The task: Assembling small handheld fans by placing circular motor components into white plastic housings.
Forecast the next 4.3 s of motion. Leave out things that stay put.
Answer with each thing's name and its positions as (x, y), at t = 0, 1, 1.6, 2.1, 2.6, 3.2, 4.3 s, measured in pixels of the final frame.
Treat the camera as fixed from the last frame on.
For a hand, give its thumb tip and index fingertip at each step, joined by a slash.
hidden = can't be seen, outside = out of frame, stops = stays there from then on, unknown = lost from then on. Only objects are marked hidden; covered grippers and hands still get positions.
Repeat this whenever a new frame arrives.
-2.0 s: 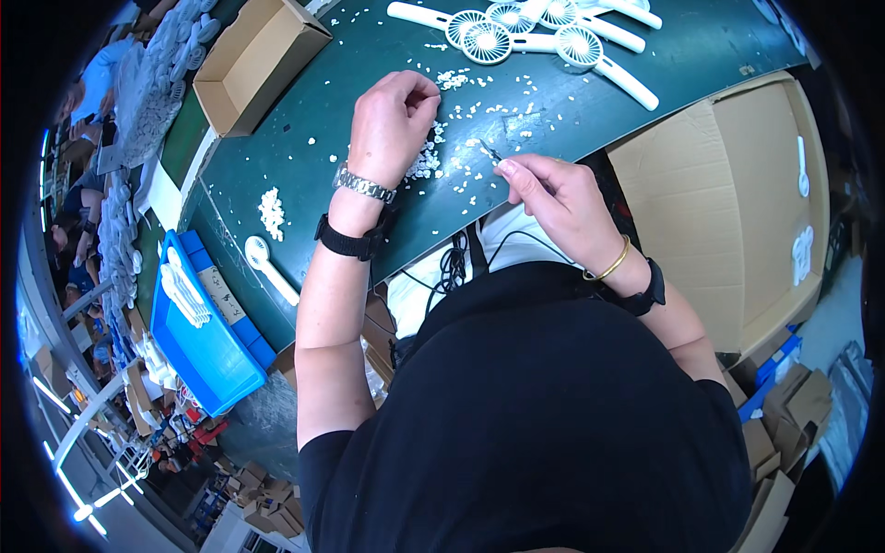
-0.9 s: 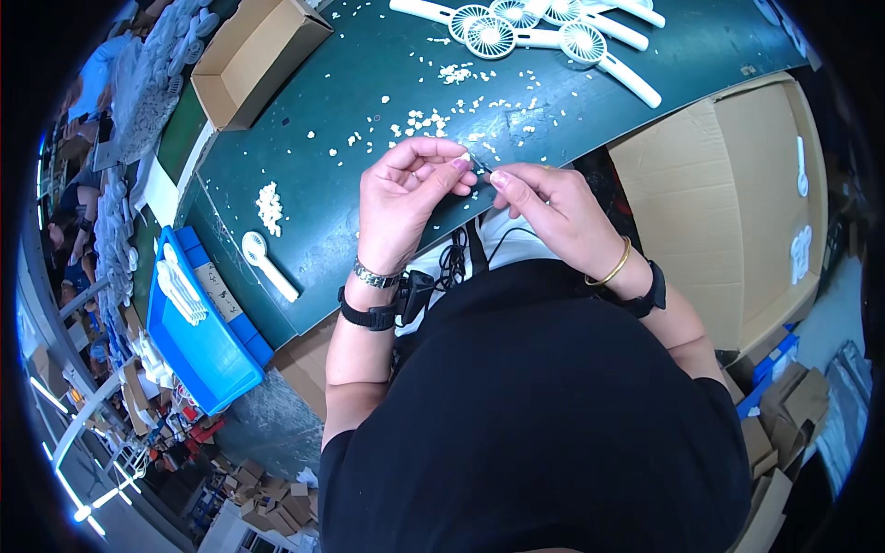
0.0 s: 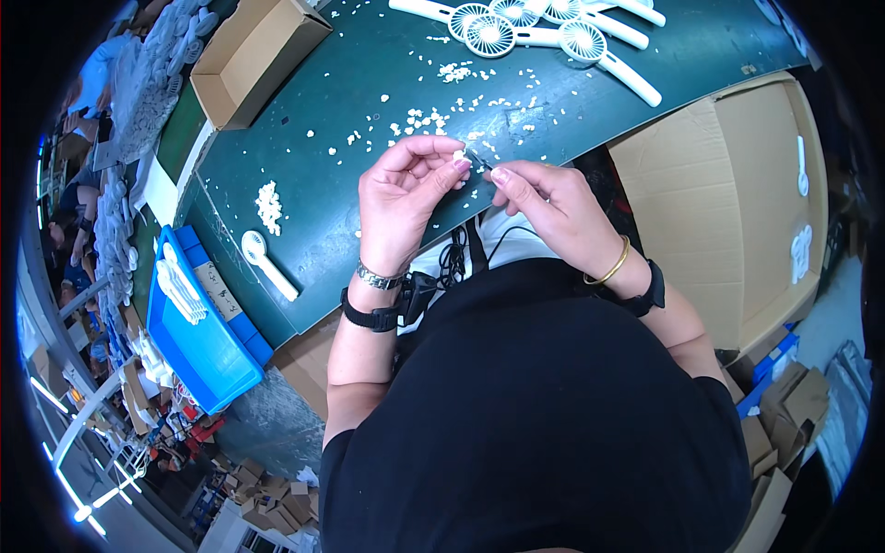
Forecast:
blue-handled cutters: (488, 169) (491, 164) (501, 150) (501, 152) (492, 159) (486, 171) (515, 174)
small white plastic button: hidden hidden hidden hidden (455, 134) (462, 159) (460, 151)
left hand: (456, 163)/(453, 142) (449, 152)/(445, 138) (418, 94)/(419, 85) (437, 87)/(439, 78) (444, 138)/(448, 123) (452, 159)/(458, 140) (457, 159)/(462, 132)
right hand: (500, 177)/(492, 180) (502, 170)/(491, 177) (511, 160)/(499, 169) (512, 162)/(499, 168) (503, 168)/(491, 170) (497, 180)/(487, 183) (498, 178)/(503, 159)

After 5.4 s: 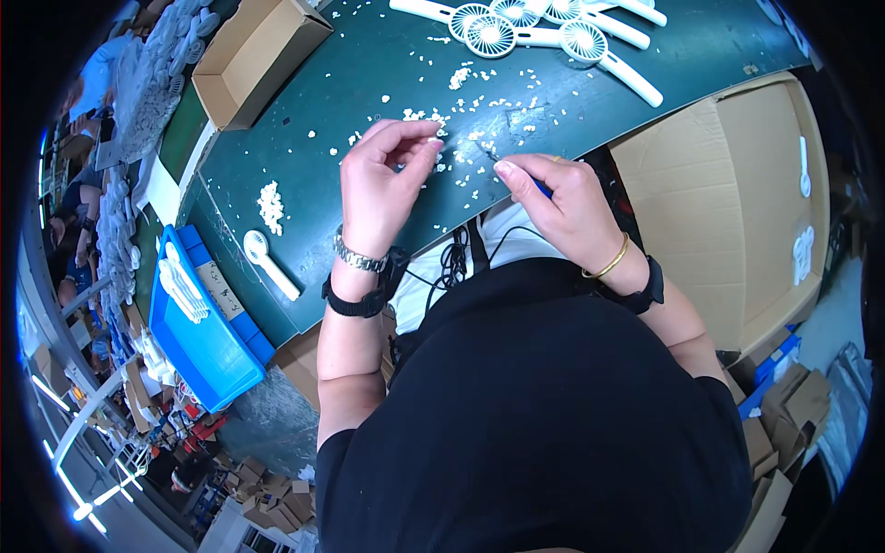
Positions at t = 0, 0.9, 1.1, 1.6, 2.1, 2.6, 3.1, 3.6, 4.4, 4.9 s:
blue-handled cutters: (517, 170) (521, 164) (521, 164) (504, 154) (499, 161) (498, 161) (497, 164) (499, 160) (503, 165) (507, 148)
small white plastic button: hidden hidden hidden (468, 129) (471, 146) (466, 146) (470, 149) (463, 145) (471, 151) hidden
left hand: (436, 145)/(436, 130) (455, 105)/(453, 97) (453, 92)/(453, 79) (467, 136)/(462, 121) (468, 154)/(465, 135) (465, 154)/(460, 135) (468, 157)/(464, 136) (462, 154)/(459, 132) (468, 159)/(468, 137) (430, 127)/(429, 112)
right hand: (502, 172)/(502, 165) (510, 164)/(511, 158) (511, 164)/(510, 159) (512, 161)/(501, 149) (508, 171)/(495, 164) (507, 170)/(495, 167) (505, 172)/(494, 172) (508, 170)/(498, 171) (503, 174)/(498, 168) (517, 157)/(504, 165)

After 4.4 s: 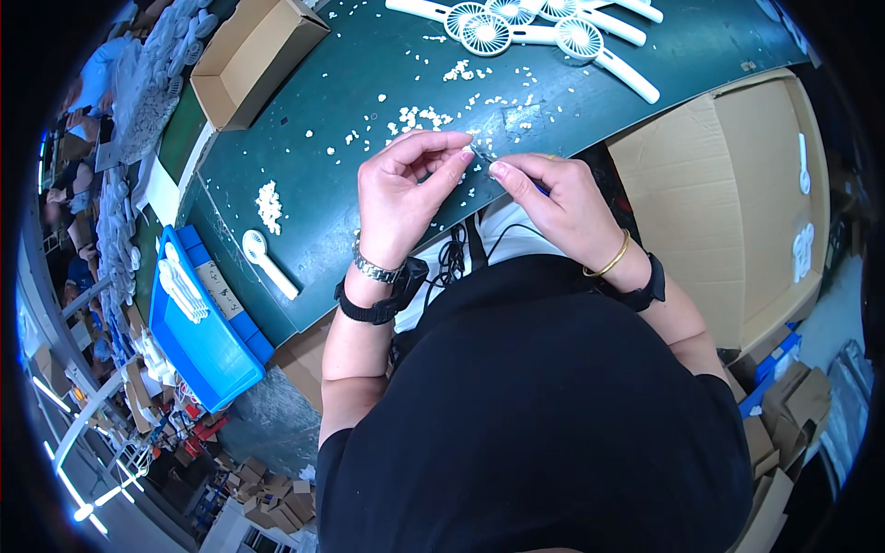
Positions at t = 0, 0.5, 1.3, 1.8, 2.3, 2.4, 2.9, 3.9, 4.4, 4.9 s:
blue-handled cutters: (499, 163) (504, 146) (504, 149) (515, 168) (512, 170) (512, 170) (496, 159) (502, 148) (515, 139) (514, 139)
left hand: (464, 157)/(464, 135) (426, 126)/(425, 111) (445, 90)/(444, 79) (465, 146)/(466, 128) (467, 152)/(469, 132) (467, 152)/(470, 132) (462, 151)/(456, 133) (417, 139)/(414, 117) (459, 89)/(468, 78) (439, 100)/(444, 88)
right hand: (499, 171)/(495, 166) (513, 155)/(501, 163) (513, 160)/(501, 159) (500, 170)/(501, 153) (499, 172)/(498, 164) (501, 171)/(500, 165) (504, 167)/(496, 157) (512, 157)/(499, 168) (522, 151)/(509, 159) (521, 150)/(507, 157)

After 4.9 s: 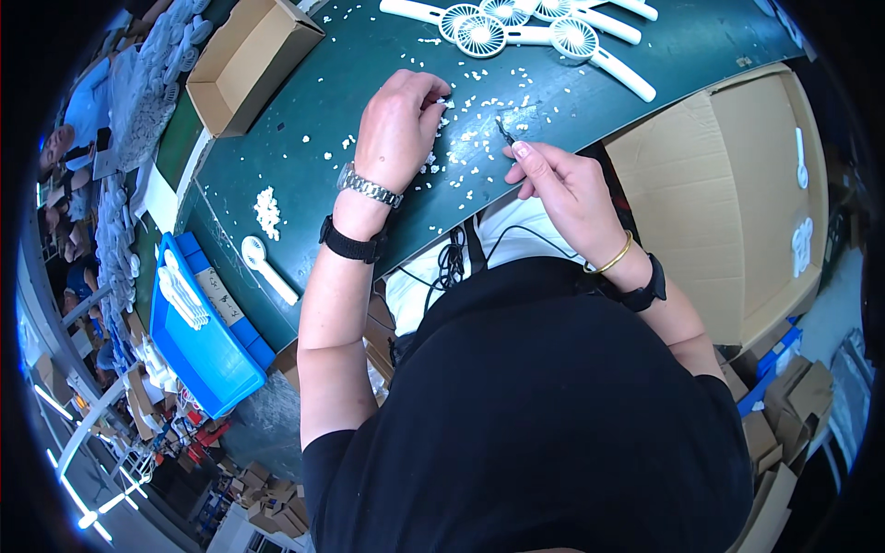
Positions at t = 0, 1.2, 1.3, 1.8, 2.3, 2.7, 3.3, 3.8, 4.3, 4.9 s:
blue-handled cutters: (512, 141) (499, 155) (499, 155) (497, 157) (497, 156) (497, 158) (501, 161) (499, 163) (498, 149) (499, 149)
left hand: (435, 103)/(440, 90) (473, 142)/(471, 124) (471, 144)/(470, 125) (468, 142)/(465, 129) (466, 143)/(463, 130) (467, 145)/(464, 132) (466, 151)/(464, 131) (469, 152)/(467, 132) (436, 133)/(436, 123) (455, 113)/(453, 106)
right hand: (518, 151)/(505, 159) (507, 163)/(496, 160) (507, 163)/(497, 162) (505, 166)/(496, 171) (505, 164)/(497, 157) (505, 166)/(497, 166) (501, 168)/(497, 159) (500, 168)/(494, 165) (506, 159)/(499, 169) (505, 161)/(499, 166)

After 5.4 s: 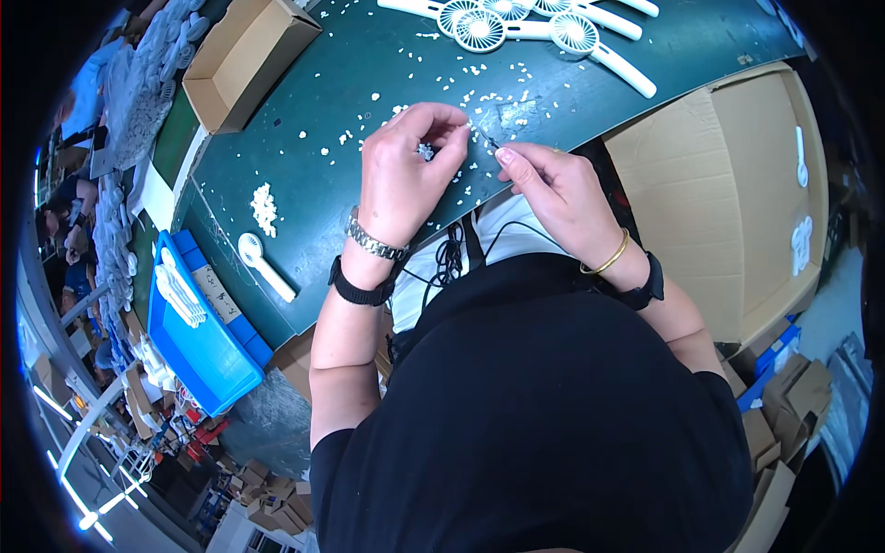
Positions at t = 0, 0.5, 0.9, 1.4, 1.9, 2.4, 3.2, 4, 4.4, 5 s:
blue-handled cutters: (498, 147) (495, 151) (493, 152) (494, 153) (514, 165) (511, 167) (592, 118) (682, 41) (689, 44) (689, 44)
white fan housing: (599, 51) (599, 51) (599, 51) (599, 51) (599, 51) (599, 51) (599, 51) (599, 51) (598, 54) (411, 140)
left hand: (460, 131)/(459, 121) (464, 141)/(461, 125) (466, 142)/(463, 126) (468, 138)/(467, 124) (463, 143)/(465, 125) (465, 150)/(470, 129) (477, 167)/(485, 129) (360, 183)/(350, 170) (373, 206)/(366, 213) (356, 218)/(355, 203)
right hand: (503, 157)/(499, 151) (501, 161)/(498, 153) (499, 160)/(495, 154) (501, 163)/(497, 163) (499, 164)/(500, 154) (498, 167)/(499, 161) (576, 115)/(574, 99) (676, 8)/(699, 4) (623, 65)/(627, 45) (496, 121)/(484, 92)

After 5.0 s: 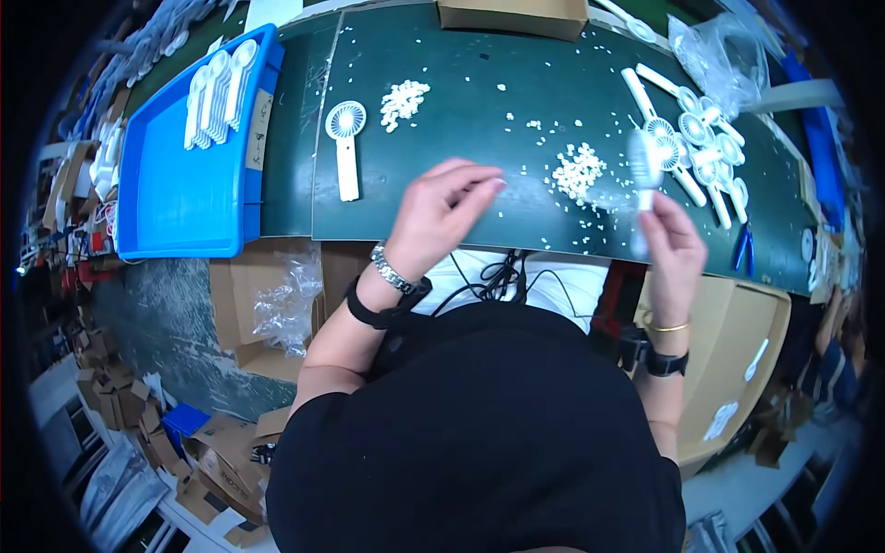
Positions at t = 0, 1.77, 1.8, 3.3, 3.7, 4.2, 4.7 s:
white fan housing: (346, 144) (319, 175) (317, 175) stops
white fan housing: (644, 191) (345, 142) (344, 142) (410, 167) (455, 164) stops
left hand: (488, 185)/(492, 174) (308, 177)/(299, 167) (308, 175)/(299, 166) (411, 175)/(426, 180) (448, 167)/(473, 174) (443, 163)/(474, 174) (442, 163)/(472, 173)
right hand: (641, 214)/(644, 190) (366, 171)/(391, 175) (368, 171)/(392, 176) (566, 167)/(569, 161) (550, 140)/(554, 132) (539, 130)/(541, 128) (532, 133)/(537, 131)

